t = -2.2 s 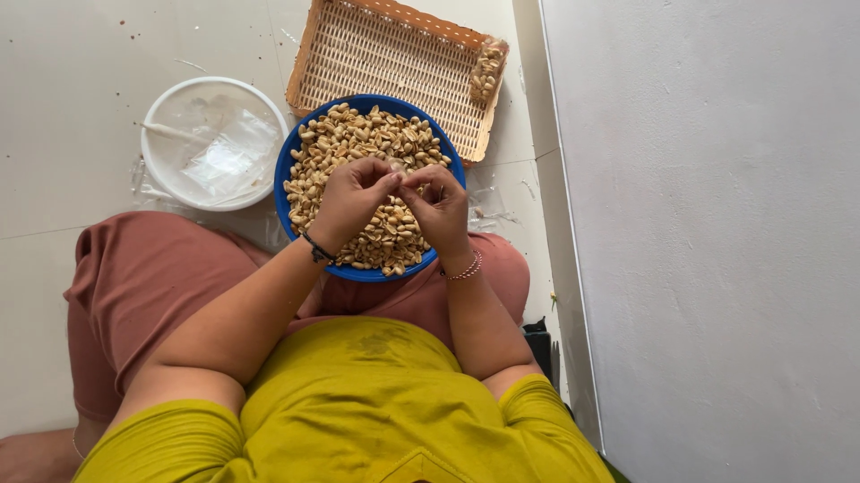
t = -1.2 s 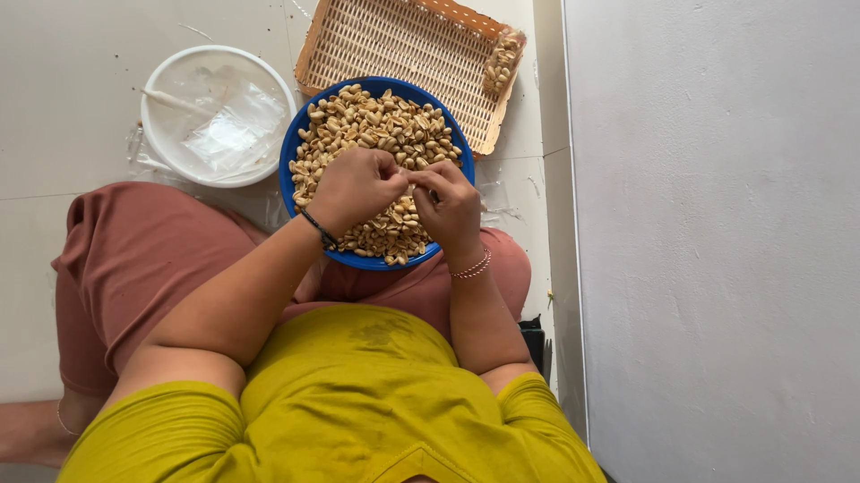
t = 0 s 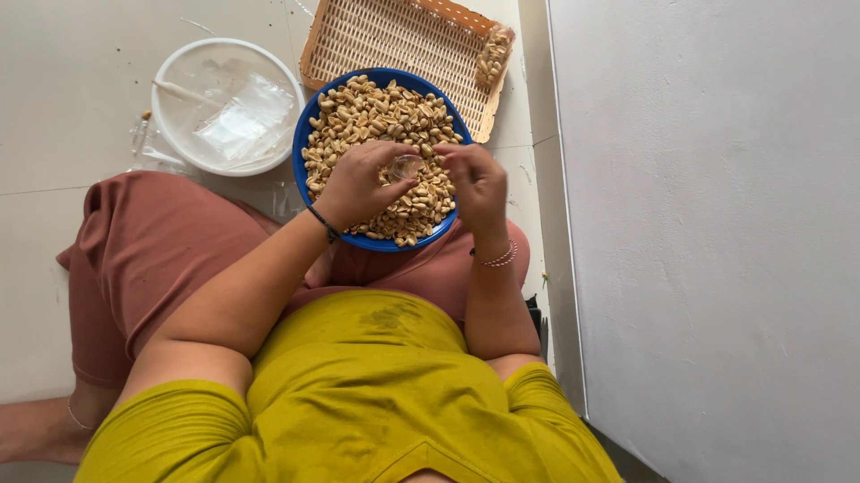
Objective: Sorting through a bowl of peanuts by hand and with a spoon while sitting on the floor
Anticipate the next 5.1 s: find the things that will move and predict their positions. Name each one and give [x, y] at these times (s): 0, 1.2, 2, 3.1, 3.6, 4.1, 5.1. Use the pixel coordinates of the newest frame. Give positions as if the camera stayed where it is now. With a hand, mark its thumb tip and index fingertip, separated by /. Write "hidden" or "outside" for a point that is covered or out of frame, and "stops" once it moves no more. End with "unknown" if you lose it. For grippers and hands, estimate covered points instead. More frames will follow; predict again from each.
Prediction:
small clear plastic bag of peanuts: [404, 168] [404, 165] [407, 165] [391, 152] [411, 149] stops
metal spoon: hidden [484, 152] [459, 163] hidden hidden hidden hidden
left hand: [413, 182]/[417, 153] [410, 178]/[407, 151] [414, 181]/[411, 152] [416, 159]/[398, 144] [413, 147]/[410, 139] [422, 151]/[422, 137] [412, 153]/[414, 151]
right hand: [449, 150]/[433, 151] [542, 121]/[490, 144] [471, 145]/[458, 165] [460, 139]/[461, 159] [421, 141]/[416, 145] [420, 146]/[420, 146] [416, 157]/[418, 155]

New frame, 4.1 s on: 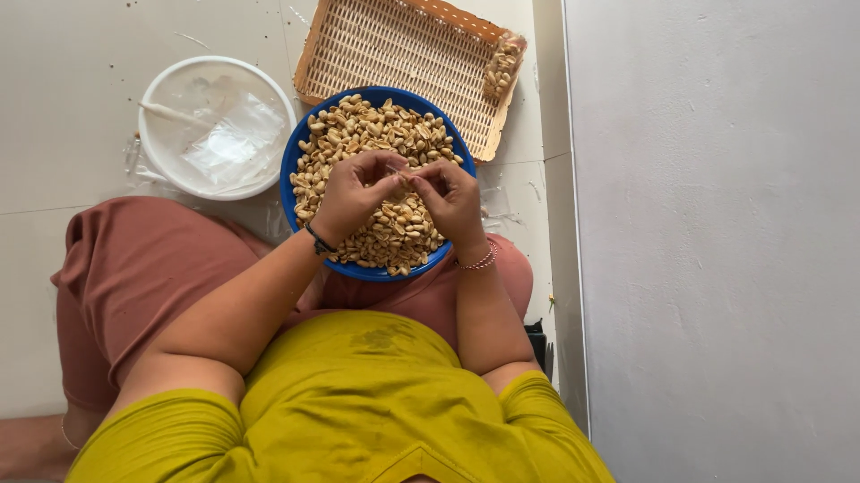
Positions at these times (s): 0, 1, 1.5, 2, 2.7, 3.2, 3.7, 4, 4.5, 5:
left hand: [410, 180]/[411, 165] [400, 181]/[402, 179] [401, 170]/[402, 171] [413, 188]/[411, 158] [418, 210]/[413, 173] [412, 202]/[415, 168] [403, 181]/[405, 180] [405, 187]/[408, 184] [402, 181]/[405, 179] [397, 181]/[400, 176]

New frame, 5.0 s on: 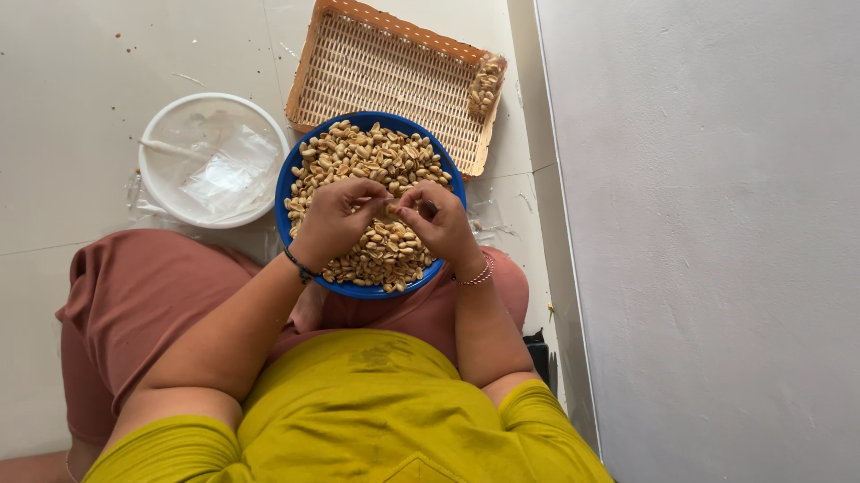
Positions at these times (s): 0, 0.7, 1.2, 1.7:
left hand: [385, 200]/[388, 195] [403, 211]/[405, 193] [404, 223]/[409, 194] [397, 208]/[397, 200]

